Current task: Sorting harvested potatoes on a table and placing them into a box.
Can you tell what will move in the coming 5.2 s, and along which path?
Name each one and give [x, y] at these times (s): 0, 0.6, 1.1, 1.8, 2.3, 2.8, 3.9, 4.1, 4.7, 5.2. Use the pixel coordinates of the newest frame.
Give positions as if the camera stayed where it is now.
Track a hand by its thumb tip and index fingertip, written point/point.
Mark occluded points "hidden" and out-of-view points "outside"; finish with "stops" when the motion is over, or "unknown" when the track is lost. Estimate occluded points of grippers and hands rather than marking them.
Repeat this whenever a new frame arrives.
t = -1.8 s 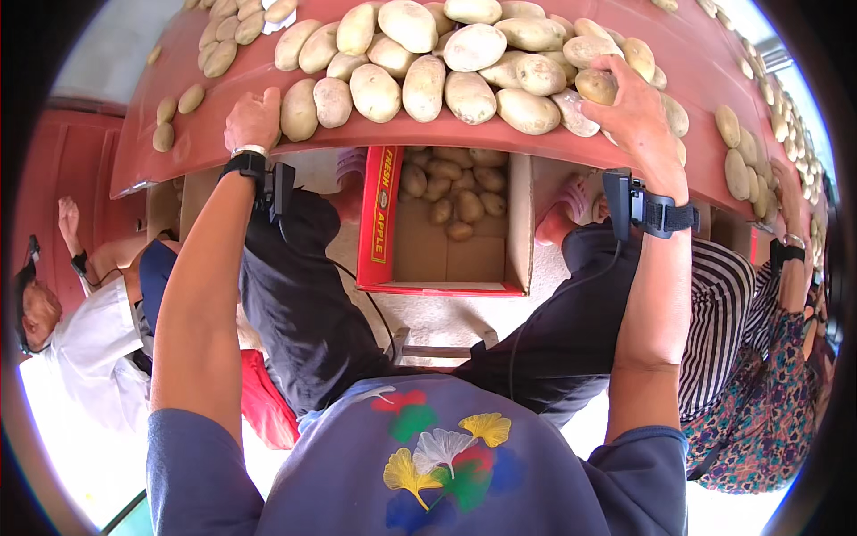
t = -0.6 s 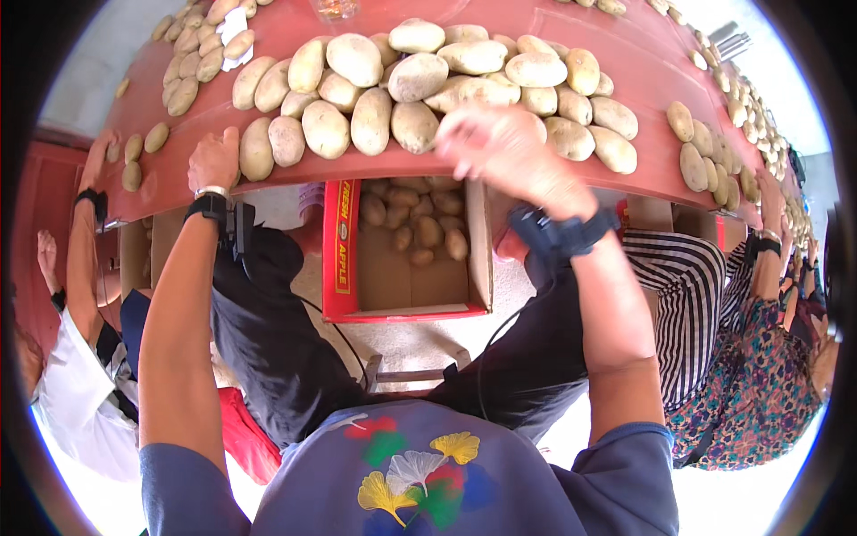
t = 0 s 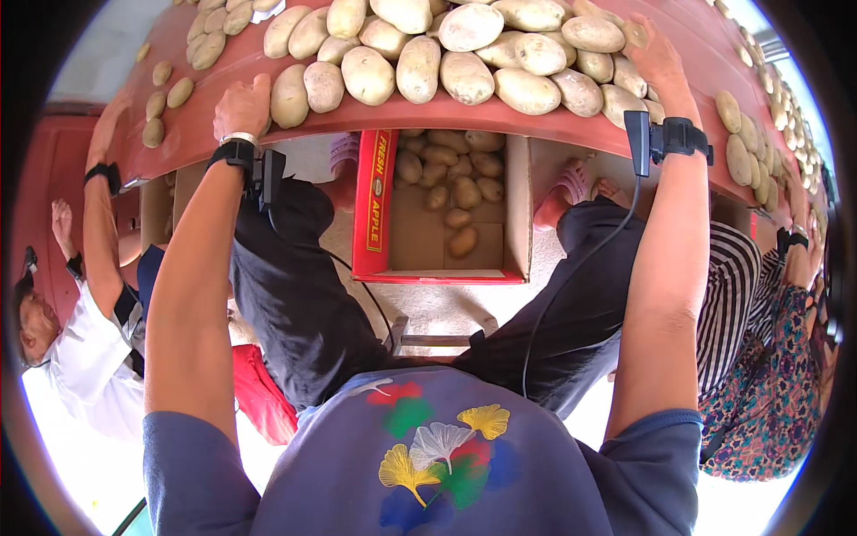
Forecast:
yellow-brown oblong potato: [635, 33] [682, 51] [433, 219] [491, 209] stops
pale tan oval potato: [593, 33] [593, 33] [593, 33] [593, 33] [583, 31] [601, 21] [480, 225] stops
blemished cream potato: [540, 54] [540, 54] [540, 54] [540, 54] [540, 54] [540, 54] [540, 54] [540, 54] [547, 32] [513, 84]
right hand: [629, 36]/[633, 11] [688, 34]/[664, 6] [441, 224]/[428, 219] [594, 10]/[591, 1] [591, 34]/[588, 12] [607, 29]/[613, 18] [476, 98]/[478, 93] [560, 25]/[564, 12] [542, 28]/[549, 15] [505, 34]/[485, 52]

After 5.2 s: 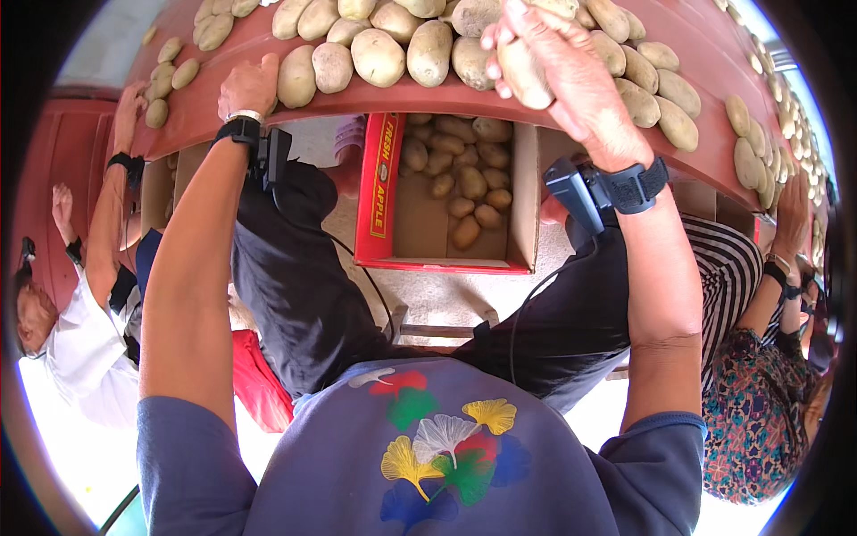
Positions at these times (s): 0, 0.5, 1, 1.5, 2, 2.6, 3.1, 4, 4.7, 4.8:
blemished cream potato: [524, 71] [478, 244] [478, 244] [478, 244] [478, 244] hidden hidden hidden hidden hidden
slender tan potato: [608, 17] [608, 17] [608, 17] [602, 6] [574, 39] [411, 180] stops
long cream potato: [541, 4] [541, 4] [541, 4] [541, 4] [541, 4] [541, 4] [541, 4] [618, 6] [430, 203] [417, 197]
right hand: [517, 19]/[496, 37] [460, 194]/[468, 192] outside [606, 17]/outside outside [420, 152]/[404, 130] outside outside [446, 217]/[430, 199] [429, 193]/[409, 175]

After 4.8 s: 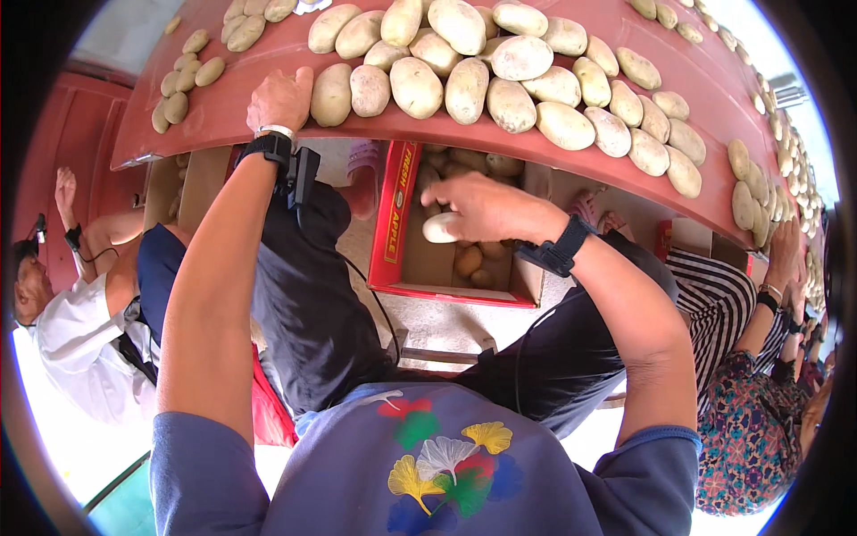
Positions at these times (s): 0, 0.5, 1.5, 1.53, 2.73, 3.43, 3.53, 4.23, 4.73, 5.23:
long cream potato: [443, 228] [420, 229] stops
whitish rounded potato: [521, 58] [517, 57] [459, 190] [452, 203] [410, 247] stops
cream oval potato: [520, 19] [520, 19] [520, 19] [520, 19] [511, 21] [577, 71] [542, 116] [488, 277] stops
right hand: [451, 224]/[433, 204] [519, 63]/[519, 25] [456, 207]/[446, 180] [449, 225]/[439, 196] [509, 1]/outside [558, 32]/[555, 21] [515, 95]/[509, 86] [607, 78]/[589, 81] [531, 19]/[524, 9] [452, 40]/[464, 1]

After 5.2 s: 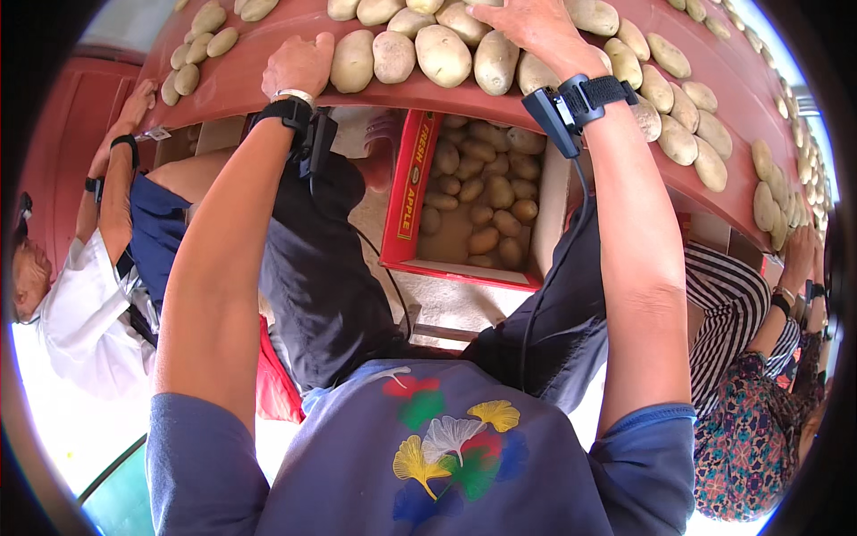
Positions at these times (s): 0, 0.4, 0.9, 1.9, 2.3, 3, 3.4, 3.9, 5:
large pale potato: [487, 5] [517, 24] [568, 64] hidden hidden hidden hidden hidden hidden
pale oblong potato: [710, 165] [710, 165] [710, 165] [710, 165] [709, 172] [709, 183] [693, 172] [692, 163] hidden
right hand: [483, 9]/outside outside [558, 13]/[526, 12] [501, 39]/[496, 31] [700, 90]/[704, 84] [716, 185]/[723, 180] [718, 160]/[711, 161] [690, 143]/[698, 135] [653, 152]/[668, 131]

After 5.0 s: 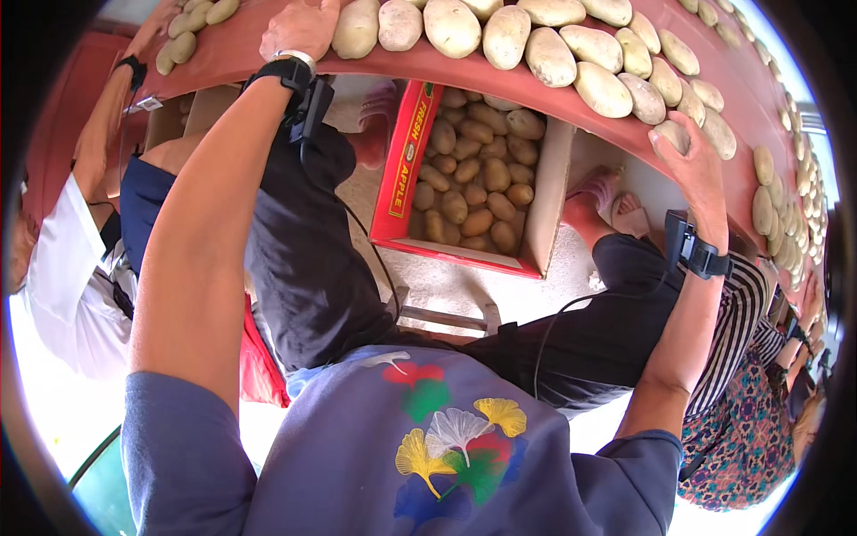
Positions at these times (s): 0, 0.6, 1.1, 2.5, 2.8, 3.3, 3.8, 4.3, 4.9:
plump cream potato: [669, 138] [668, 155] [525, 204] [530, 154] [530, 154] [530, 154] [530, 154] [530, 154] hidden
long beige potato: [719, 134] [719, 134] [719, 134] [670, 183] [520, 197] hidden hidden hidden hidden
small beige potato: [707, 95] [707, 95] [707, 95] [707, 95] [707, 95] [707, 95] [705, 104] [711, 156] [604, 152]
right hand: [657, 138]/[672, 120] [652, 163]/[654, 140] [566, 204]/[567, 196] [670, 188]/[656, 165] [527, 210]/[517, 173] [723, 98]/[730, 90] [714, 96]/[724, 99] [705, 138]/[712, 133] [598, 171]/[595, 150]

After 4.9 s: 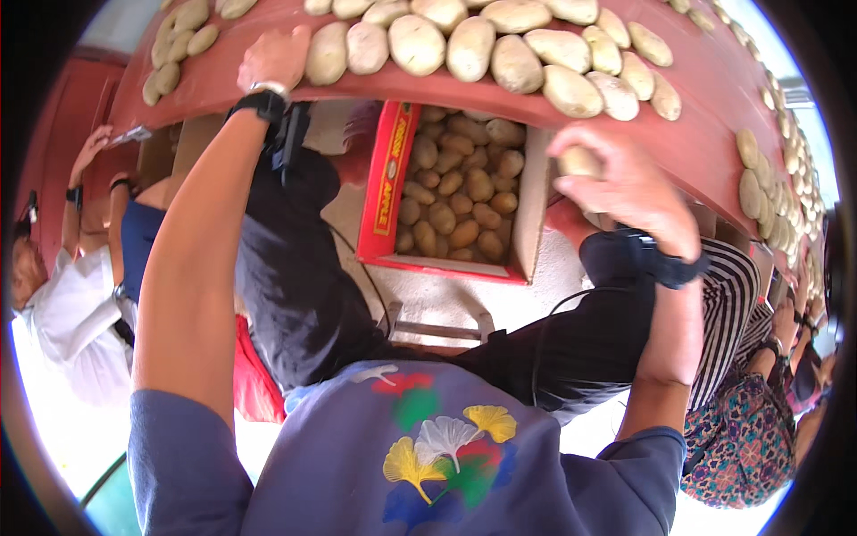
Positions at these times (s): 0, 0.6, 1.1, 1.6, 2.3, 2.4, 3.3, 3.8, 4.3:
tan tapered potato: [664, 96] [670, 98] [671, 135] [597, 177] hidden hidden hidden hidden hidden
yellowish oblong potato: [649, 44] [649, 44] [649, 44] [649, 44] [649, 44] [655, 44] [671, 118] [613, 187] hidden
right hand: [571, 185]/[567, 163] [671, 97]/[676, 70] [665, 145]/[676, 113] [598, 206]/[592, 168] [665, 43]/[677, 22] [660, 43]/[674, 27] [663, 113]/[673, 89] [612, 203]/[605, 167] [562, 135]/[558, 116]

